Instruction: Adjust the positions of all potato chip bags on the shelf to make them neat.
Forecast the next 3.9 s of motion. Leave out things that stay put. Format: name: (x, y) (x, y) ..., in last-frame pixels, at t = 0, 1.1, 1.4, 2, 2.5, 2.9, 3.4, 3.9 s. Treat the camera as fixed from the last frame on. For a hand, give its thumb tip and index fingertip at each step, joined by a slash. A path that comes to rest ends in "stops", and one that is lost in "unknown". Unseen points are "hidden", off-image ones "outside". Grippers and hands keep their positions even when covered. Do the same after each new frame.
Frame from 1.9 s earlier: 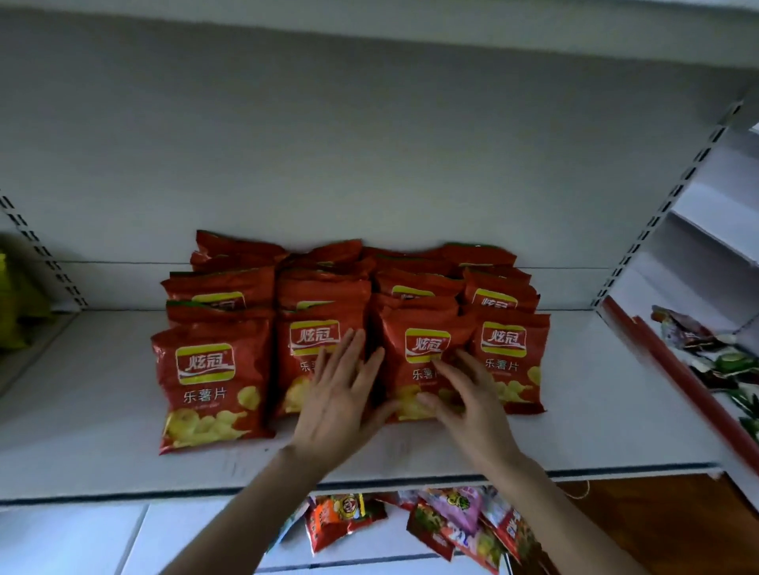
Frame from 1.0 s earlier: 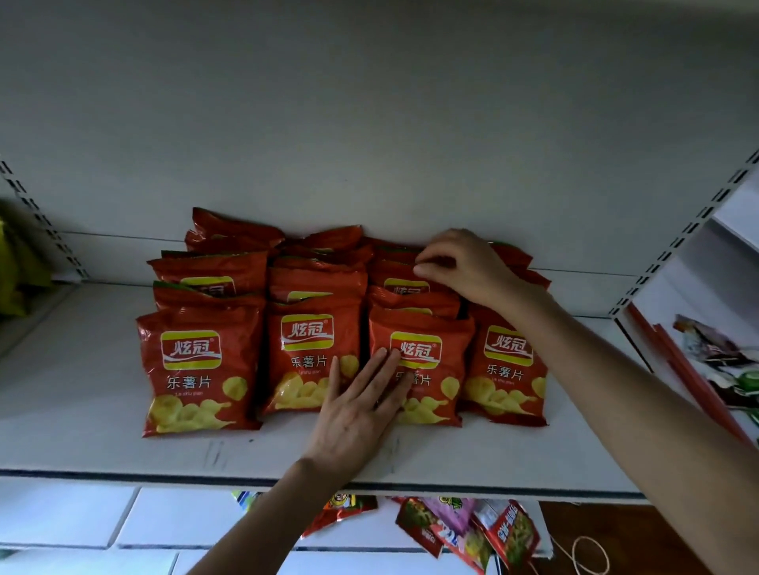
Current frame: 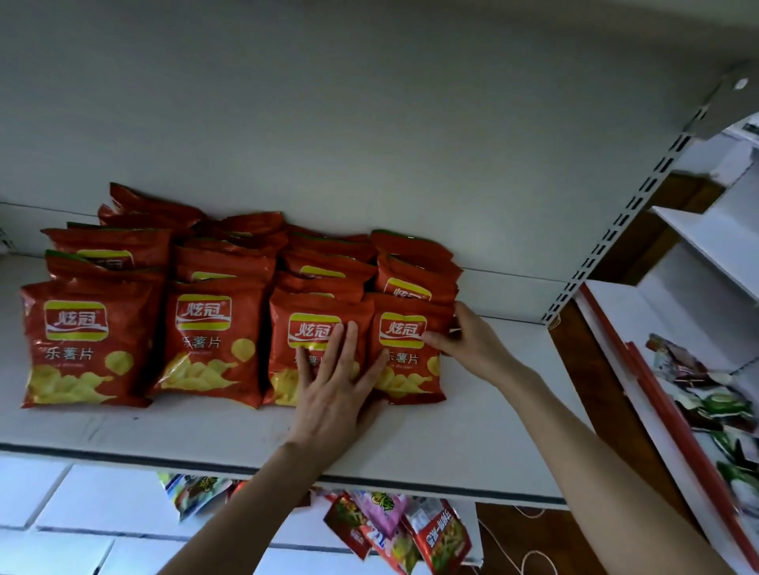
left hand: (387, 392)/(381, 342) (362, 372)/(360, 341) (360, 374)/(348, 333) (352, 377)/(350, 326) (355, 385)/(350, 323) (305, 382)/(306, 329) (118, 356)/(113, 301) (90, 351)/(111, 297)
right hand: (415, 331)/(429, 301) (410, 354)/(437, 301) (397, 350)/(436, 290) (387, 366)/(447, 309) (389, 386)/(424, 321) (394, 372)/(426, 321) (165, 373)/(189, 310) (98, 358)/(179, 305)

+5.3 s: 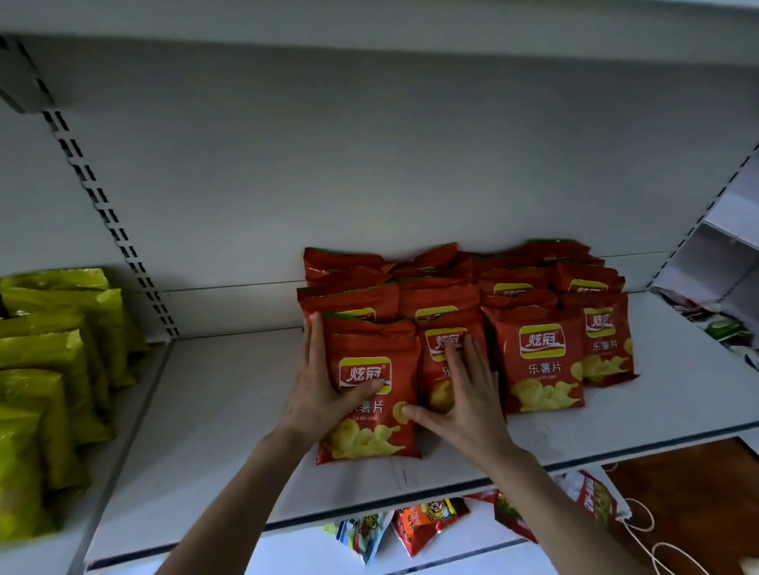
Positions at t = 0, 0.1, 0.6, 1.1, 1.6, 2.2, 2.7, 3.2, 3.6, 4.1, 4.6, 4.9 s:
red chip bag: (602, 339) (602, 339) (602, 339) (602, 339) (614, 340) (632, 342) (605, 336) (634, 345) (643, 351) (637, 376) hidden hidden
left hand: (384, 385)/(316, 305) (389, 380)/(319, 307) (397, 427)/(314, 340) (398, 434)/(336, 358) (392, 441)/(330, 364) (397, 452)/(331, 371) (397, 451)/(338, 374) (391, 454)/(350, 372) (389, 442)/(354, 375) (287, 554)/(271, 527) outside outside
right hand: (405, 410)/(448, 331) (405, 407)/(446, 330) (485, 367)/(508, 332) (520, 365)/(533, 341) (578, 381)/(589, 358) (584, 375)/(572, 341) (600, 347)/(598, 330) (590, 369)/(588, 352) (559, 387)/(565, 360) (378, 331)/(379, 323) outside outside

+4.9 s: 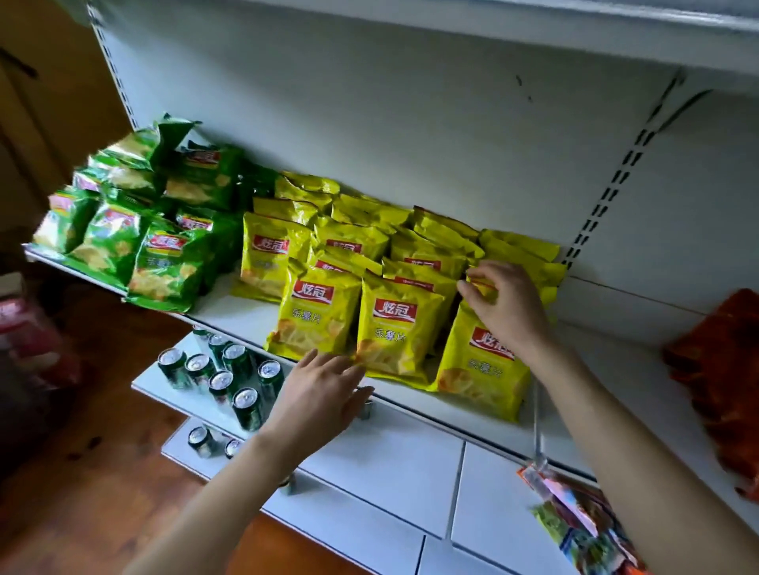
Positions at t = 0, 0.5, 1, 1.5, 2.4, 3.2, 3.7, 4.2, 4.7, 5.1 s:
yellow chip bag: (487, 359) (487, 359) (487, 359) (487, 359) (487, 359) (528, 381) (545, 391) (546, 391) (531, 381) (556, 399)
yellow chip bag: (395, 330) (395, 330) (395, 330) (395, 325) (412, 332) (449, 342) (466, 348) (468, 350) (469, 357) (469, 357)
yellow chip bag: (314, 313) (314, 313) (314, 313) (310, 317) (326, 317) (363, 327) (376, 331) (376, 332) (373, 334) (378, 349)
yellow chip bag: (344, 268) (344, 268) (344, 268) (344, 268) (351, 275) (386, 286) (401, 290) stops
left hand: (369, 385)/(356, 383) (282, 299)/(279, 293) (297, 236)/(304, 195) (330, 210)/(343, 184) (371, 230)/(391, 205) (405, 239)/(421, 220) (421, 243)/(437, 219) (422, 239)/(437, 218) (411, 245)/(417, 229) (373, 375)/(393, 304)
right hand: (458, 283)/(465, 276) (358, 279)/(387, 267) (277, 306)/(339, 274) (292, 298)/(361, 298) (314, 307)/(374, 299) (350, 320)/(409, 309) (365, 326)/(424, 312) (367, 325)/(429, 320) (408, 329)/(466, 330) (527, 391)/(620, 401)

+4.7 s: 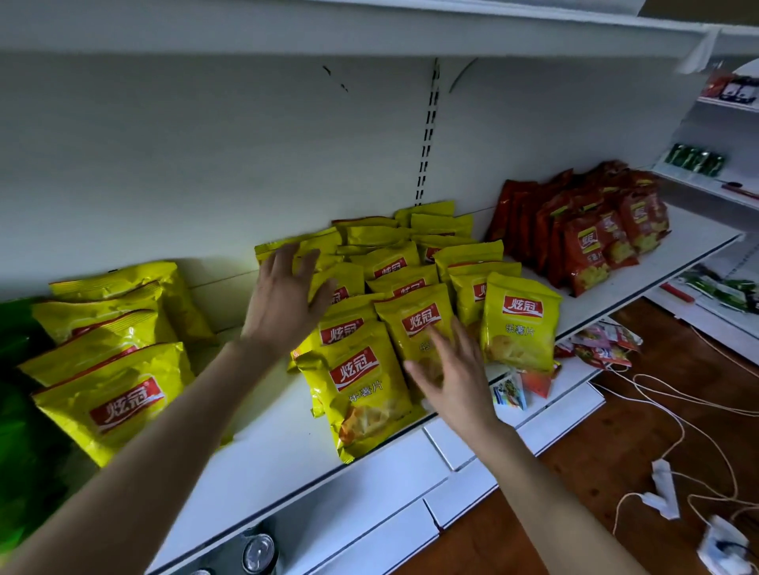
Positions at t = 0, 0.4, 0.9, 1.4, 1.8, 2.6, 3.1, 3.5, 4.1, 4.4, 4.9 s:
yellow chip bag: (521, 322) (509, 319) (495, 306) (495, 306) (513, 302) stops
yellow chip bag: (422, 337) (422, 337) (422, 337) (422, 337) (422, 337) (422, 337) (422, 337) (422, 337) (422, 337) (422, 337) (442, 326)
yellow chip bag: (359, 389) (366, 396) (371, 379) (374, 378) stops
yellow chip bag: (128, 409) (128, 409) (128, 409) (128, 409) (128, 409) (154, 420) (218, 397) (225, 391) (256, 375) (250, 381) (279, 375)
left hand: (334, 280)/(310, 259) (377, 421)/(350, 346) (386, 380)/(358, 336) (390, 379)/(361, 327) (294, 385)/(268, 355) (126, 299)/(117, 266) (131, 269)/(117, 252) (170, 303)/(141, 286) (202, 291)/(150, 288) (239, 342)/(187, 299) (260, 332)/(181, 295)
right hand: (401, 358)/(425, 319) (483, 328)/(526, 291) (479, 316)/(496, 283) (493, 299)/(496, 278) (420, 284)/(418, 269) (120, 405)/(173, 348) (199, 375)/(264, 315) (205, 426)/(215, 390) (249, 411)/(250, 368) (339, 381)/(382, 326) (367, 367)/(411, 305)

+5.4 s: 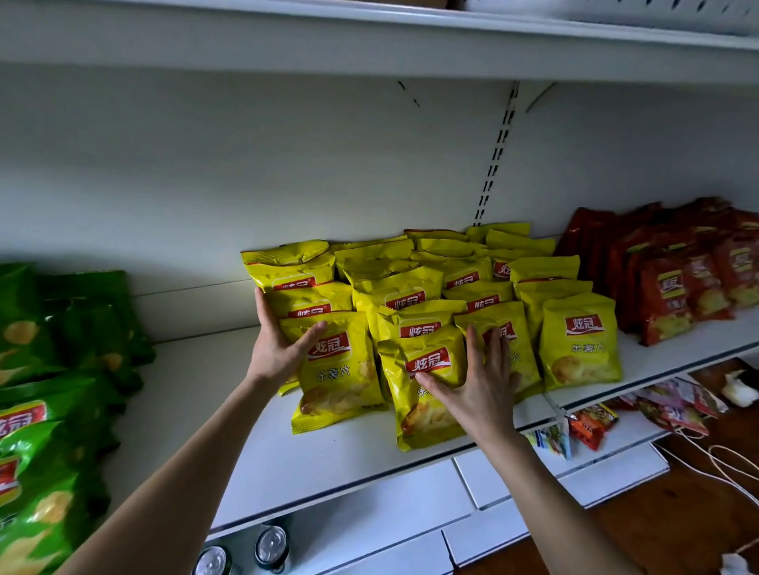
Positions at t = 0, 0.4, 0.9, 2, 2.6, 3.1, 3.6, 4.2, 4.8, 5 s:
yellow chip bag: (581, 340) (581, 340) (581, 340) (562, 335) (561, 335) (561, 337) (560, 336) (567, 336) stops
left hand: (327, 322)/(257, 277) (319, 325)/(250, 288) (309, 322)/(246, 285) (523, 388)/(504, 354) (545, 377)/(541, 353) (540, 379)/(541, 333) (540, 379)/(537, 333) (549, 371)/(539, 333) (550, 371)/(536, 334) (553, 365)/(532, 335)
right hand: (417, 376)/(471, 321) (421, 380)/(475, 322) (448, 385)/(491, 342) (551, 335)/(584, 293) (575, 300)/(571, 296) (570, 287)/(569, 280) (561, 280)/(559, 272) (530, 236)/(523, 235) (551, 241)/(551, 229) (569, 263)/(565, 246)

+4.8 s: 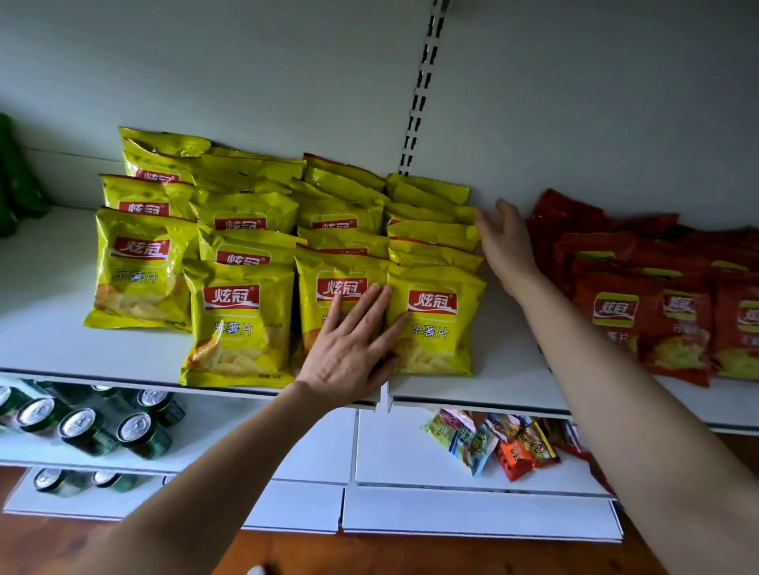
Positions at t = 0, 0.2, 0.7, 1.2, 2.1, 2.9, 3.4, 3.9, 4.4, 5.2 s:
yellow chip bag: (238, 324) (238, 324) (238, 324) (241, 323) (138, 268) (159, 256) (144, 252) (153, 261) (137, 266) (155, 269)
yellow chip bag: (245, 254) (245, 254) (245, 254) (245, 254) (245, 254) (270, 281) (273, 279) (267, 278) (262, 280) (263, 273)
left hand: (399, 352)/(403, 308) (400, 346)/(397, 307) (240, 335)/(238, 296) (144, 309)/(122, 253) (123, 280)/(113, 236) (125, 272)/(126, 207) (135, 235)/(102, 160) (132, 211)/(95, 154) (92, 208)/(70, 157) (171, 320)/(175, 233)
right hand: (476, 211)/(494, 202) (480, 240)/(491, 222) (356, 273)/(374, 242) (229, 335)/(282, 289) (145, 278)/(176, 236) (192, 339)/(208, 254) (200, 331)/(207, 246) (173, 320)/(199, 246) (171, 322)/(195, 245) (223, 294)/(259, 244)

